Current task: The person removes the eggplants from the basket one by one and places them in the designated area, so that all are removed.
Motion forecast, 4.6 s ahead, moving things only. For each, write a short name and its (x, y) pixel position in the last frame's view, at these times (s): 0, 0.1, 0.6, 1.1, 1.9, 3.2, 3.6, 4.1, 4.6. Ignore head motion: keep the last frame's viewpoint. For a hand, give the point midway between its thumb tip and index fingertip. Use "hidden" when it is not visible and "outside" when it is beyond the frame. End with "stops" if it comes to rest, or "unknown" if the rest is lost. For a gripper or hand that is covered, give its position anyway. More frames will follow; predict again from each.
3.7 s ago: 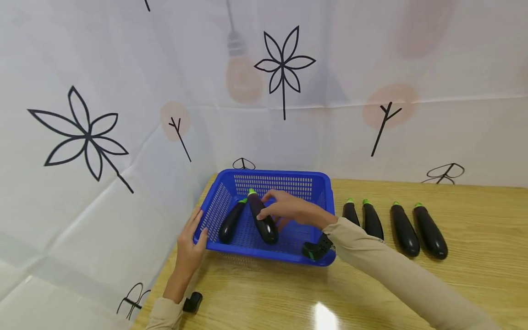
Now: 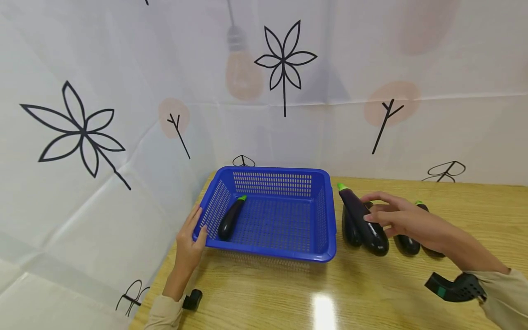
dark purple eggplant: (364, 221) (366, 221) (372, 220) (387, 221) (411, 227) (429, 233) (440, 233) (451, 230) (462, 230)
right hand: (373, 208) (375, 208) (385, 207) (398, 208) (422, 215) (438, 222) (448, 221) (457, 220) (469, 219)

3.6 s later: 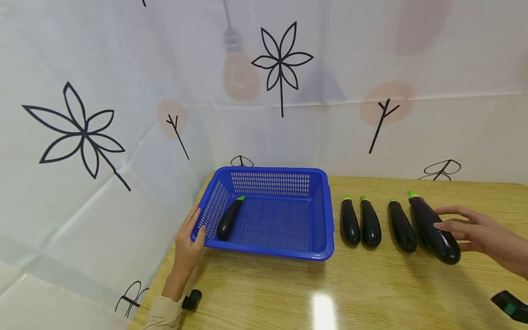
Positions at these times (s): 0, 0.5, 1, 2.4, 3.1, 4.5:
dark purple eggplant: (435, 229) (446, 227) (457, 227) (454, 229) stops
right hand: (442, 218) (452, 217) (464, 216) (466, 221) (461, 211) (357, 195)

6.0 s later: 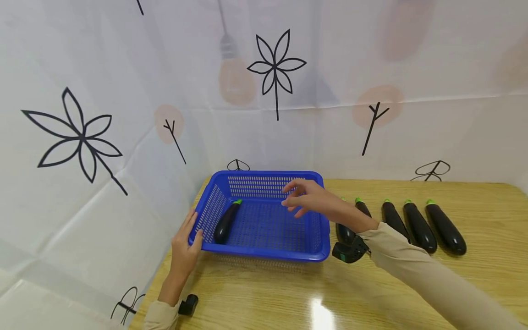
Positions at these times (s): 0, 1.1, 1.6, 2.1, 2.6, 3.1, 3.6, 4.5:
dark purple eggplant: (227, 222) (227, 222) (227, 222) (227, 222) (223, 223) (222, 217) (227, 212) (256, 208)
right hand: (290, 198) (264, 203) (251, 207) (238, 210) (225, 217) (224, 215) (230, 211) (260, 202)

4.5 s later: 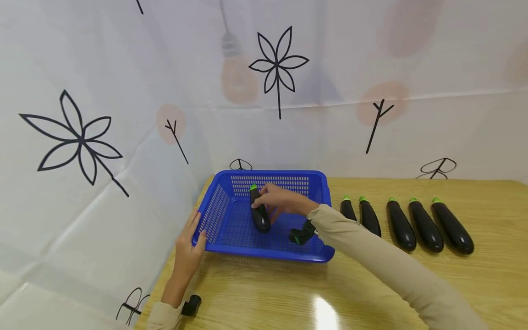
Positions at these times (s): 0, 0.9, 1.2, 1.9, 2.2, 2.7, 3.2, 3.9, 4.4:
dark purple eggplant: (259, 209) (281, 210) (289, 209) (306, 208) (313, 209) (324, 211) (334, 210) (349, 212) (359, 214)
right hand: (263, 202) (284, 201) (292, 199) (310, 195) (318, 196) (330, 197) (341, 198) (356, 200) (367, 202)

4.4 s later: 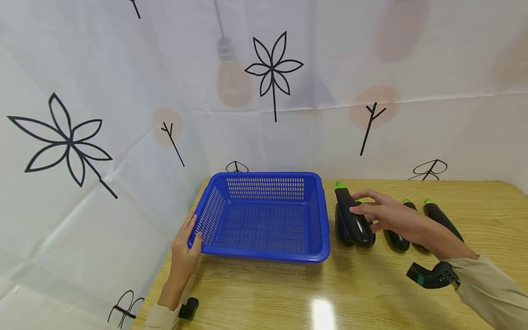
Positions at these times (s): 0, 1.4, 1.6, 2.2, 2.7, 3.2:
dark purple eggplant: (353, 215) (384, 220) (388, 221) (404, 223) (417, 222) hidden
right hand: (361, 204) (392, 207) (396, 209) (412, 212) (423, 211) unknown

